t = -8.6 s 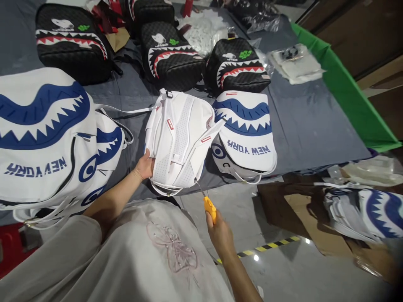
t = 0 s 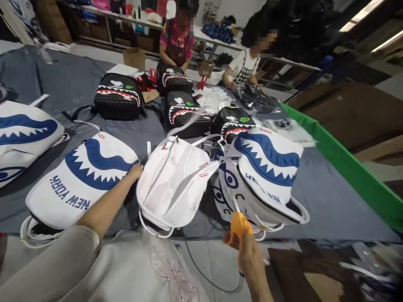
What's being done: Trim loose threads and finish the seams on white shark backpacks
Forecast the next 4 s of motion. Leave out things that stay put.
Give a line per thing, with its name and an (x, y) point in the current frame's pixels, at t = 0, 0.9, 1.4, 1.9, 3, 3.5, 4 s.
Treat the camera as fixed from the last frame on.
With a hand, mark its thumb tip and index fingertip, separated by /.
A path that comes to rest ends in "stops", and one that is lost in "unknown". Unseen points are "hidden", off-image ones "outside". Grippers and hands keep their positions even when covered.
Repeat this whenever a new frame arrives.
orange thread-trimming tool: (240, 227) (183, 179) (214, 167) (238, 211) (181, 231) (192, 224) (202, 244)
white and blue shark backpack: (173, 183) (170, 181) (170, 183) (175, 175) (178, 177) (181, 177) (181, 179)
left hand: (149, 157)/(147, 159) (143, 181)/(152, 189) (182, 204)/(181, 189) (181, 199)/(186, 194) (152, 182)/(165, 192) (156, 182)/(166, 191) (156, 179)/(169, 190)
right hand: (245, 230)/(228, 229) (179, 182)/(185, 187) (210, 168)/(218, 173) (235, 211)/(237, 221) (182, 238)/(183, 231) (189, 226)/(193, 227) (200, 247)/(201, 249)

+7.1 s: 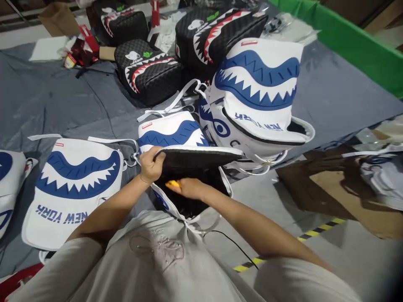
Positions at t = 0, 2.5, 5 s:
white and blue shark backpack: (183, 164) (173, 137) (258, 77)
white and blue shark backpack: (74, 191) (74, 191) (57, 204)
left hand: (166, 153)/(167, 154) (171, 183)/(169, 176) (107, 194)/(97, 183)

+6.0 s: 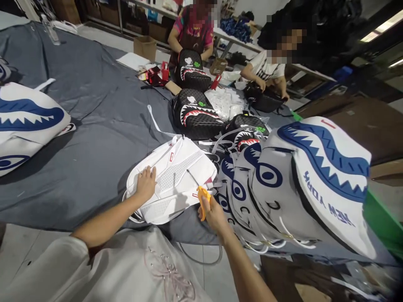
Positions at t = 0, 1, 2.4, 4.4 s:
orange thread-trimming tool: (203, 198) (204, 164) (219, 231) (198, 228)
white and blue shark backpack: (170, 180) hidden (176, 180) (185, 175)
right hand: (204, 193)/(200, 195) (195, 171)/(198, 173) (223, 224)/(223, 229) (196, 232)/(194, 230)

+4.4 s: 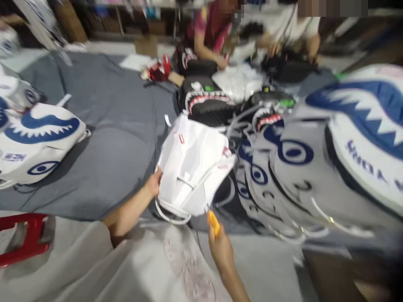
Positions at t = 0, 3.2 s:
orange thread-trimming tool: (213, 223) (179, 205)
white and blue shark backpack: (192, 168) (191, 179)
left hand: (161, 168)/(172, 173) (210, 187)/(202, 186)
right hand: (210, 227)/(209, 225) (179, 212)/(182, 207)

